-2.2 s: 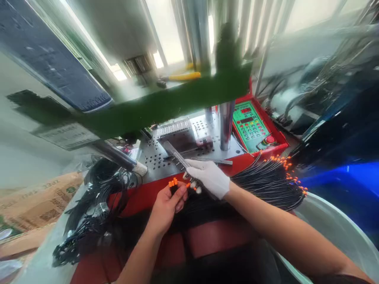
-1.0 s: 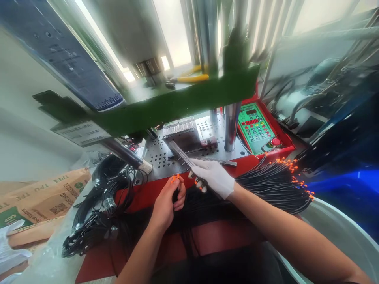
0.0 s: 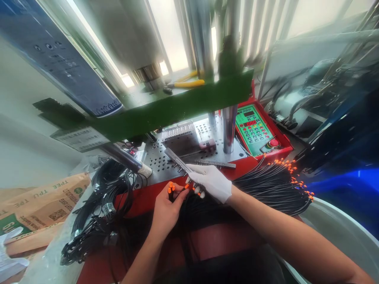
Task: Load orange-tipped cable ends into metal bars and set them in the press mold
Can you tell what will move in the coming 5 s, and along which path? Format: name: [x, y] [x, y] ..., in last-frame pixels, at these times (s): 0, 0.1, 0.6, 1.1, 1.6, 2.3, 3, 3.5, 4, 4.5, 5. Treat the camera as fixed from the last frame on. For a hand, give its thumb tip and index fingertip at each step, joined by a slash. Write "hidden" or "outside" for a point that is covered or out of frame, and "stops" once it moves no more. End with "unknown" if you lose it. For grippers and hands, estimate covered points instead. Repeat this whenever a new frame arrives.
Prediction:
metal bar with pins: [182, 165] [183, 165] [182, 167] [187, 169] [182, 171] [182, 172] stops
left hand: [187, 191]/[183, 195] [188, 191]/[183, 195] [189, 189]/[186, 194] [173, 184]/[178, 183] [180, 188]/[179, 194] [185, 191]/[181, 192] [169, 182]/[174, 186] [177, 187]/[182, 191] [179, 189]/[177, 193] [180, 190]/[177, 194] [184, 188]/[182, 192]
right hand: [191, 176]/[182, 167] [191, 176]/[182, 168] [190, 179]/[185, 166] [192, 186]/[187, 181] [190, 190]/[183, 184] [190, 192]/[185, 188] [187, 191]/[186, 187] [188, 191]/[184, 186] [188, 191]/[183, 185] [187, 193]/[183, 188] [187, 192]/[183, 184]

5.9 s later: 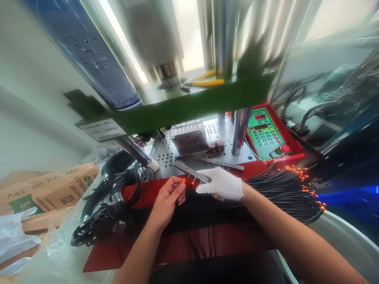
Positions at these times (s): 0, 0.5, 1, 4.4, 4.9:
bunch of orange-tipped black cables: [188, 188] [189, 187] [189, 188] [205, 158] [204, 157]
left hand: [184, 184]/[182, 187] [185, 186]/[188, 188] [186, 184]/[188, 193] [193, 141]/[194, 135] [188, 141]/[189, 135]
right hand: [198, 191]/[192, 183] [198, 190]/[192, 184] [199, 192]/[192, 183] [198, 130]/[196, 137] [196, 132]/[197, 140]

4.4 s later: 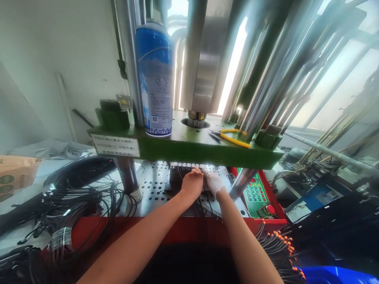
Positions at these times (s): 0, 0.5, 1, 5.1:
bunch of orange-tipped black cables: [203, 201] [202, 200] [202, 202] [204, 215]
left hand: [195, 178]/[196, 171] [190, 177]/[192, 170] [188, 176]/[189, 174] unknown

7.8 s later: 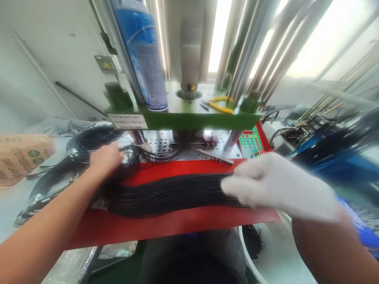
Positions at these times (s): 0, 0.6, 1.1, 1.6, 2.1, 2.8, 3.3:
bunch of orange-tipped black cables: [153, 154] [164, 153] stops
bunch of orange-tipped black cables: hidden hidden [171, 164] [202, 162] [214, 172] [199, 172] [241, 183]
left hand: [128, 152]/[119, 149] [166, 181]/[161, 183] [164, 168]/[159, 174] [159, 163]/[153, 174] [180, 176]/[175, 179] [197, 175]/[193, 185] [222, 234]/[216, 231]

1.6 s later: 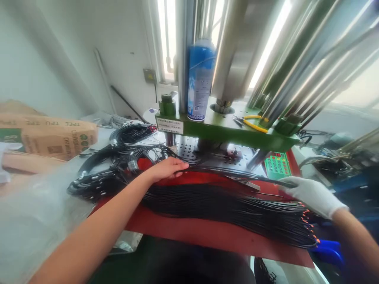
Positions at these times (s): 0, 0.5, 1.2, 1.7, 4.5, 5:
bunch of orange-tipped black cables: [231, 173] [240, 186] [229, 182] [272, 205] [249, 196] [234, 213]
left hand: [191, 164]/[182, 173] [208, 181]/[201, 183] [228, 184]/[220, 193] [246, 254]/[237, 249] unknown

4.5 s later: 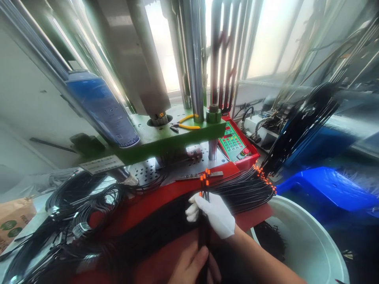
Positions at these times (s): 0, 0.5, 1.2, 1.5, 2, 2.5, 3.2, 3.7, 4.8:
metal bar with pins: [198, 177] [198, 177] [198, 177] [198, 177] [184, 193] [182, 189] [175, 186] [177, 184] [170, 188]
bunch of orange-tipped black cables: [205, 197] [198, 221] [192, 225] [179, 217] [161, 214] [170, 217] [178, 222] [175, 220] [176, 226]
right hand: [197, 198]/[191, 204] [192, 207]/[186, 191] [188, 214]/[178, 206] [194, 190]/[189, 186] [205, 186]/[205, 186] [193, 191]/[191, 202] [185, 194]/[178, 183] [189, 195]/[181, 181] [185, 199]/[176, 186]

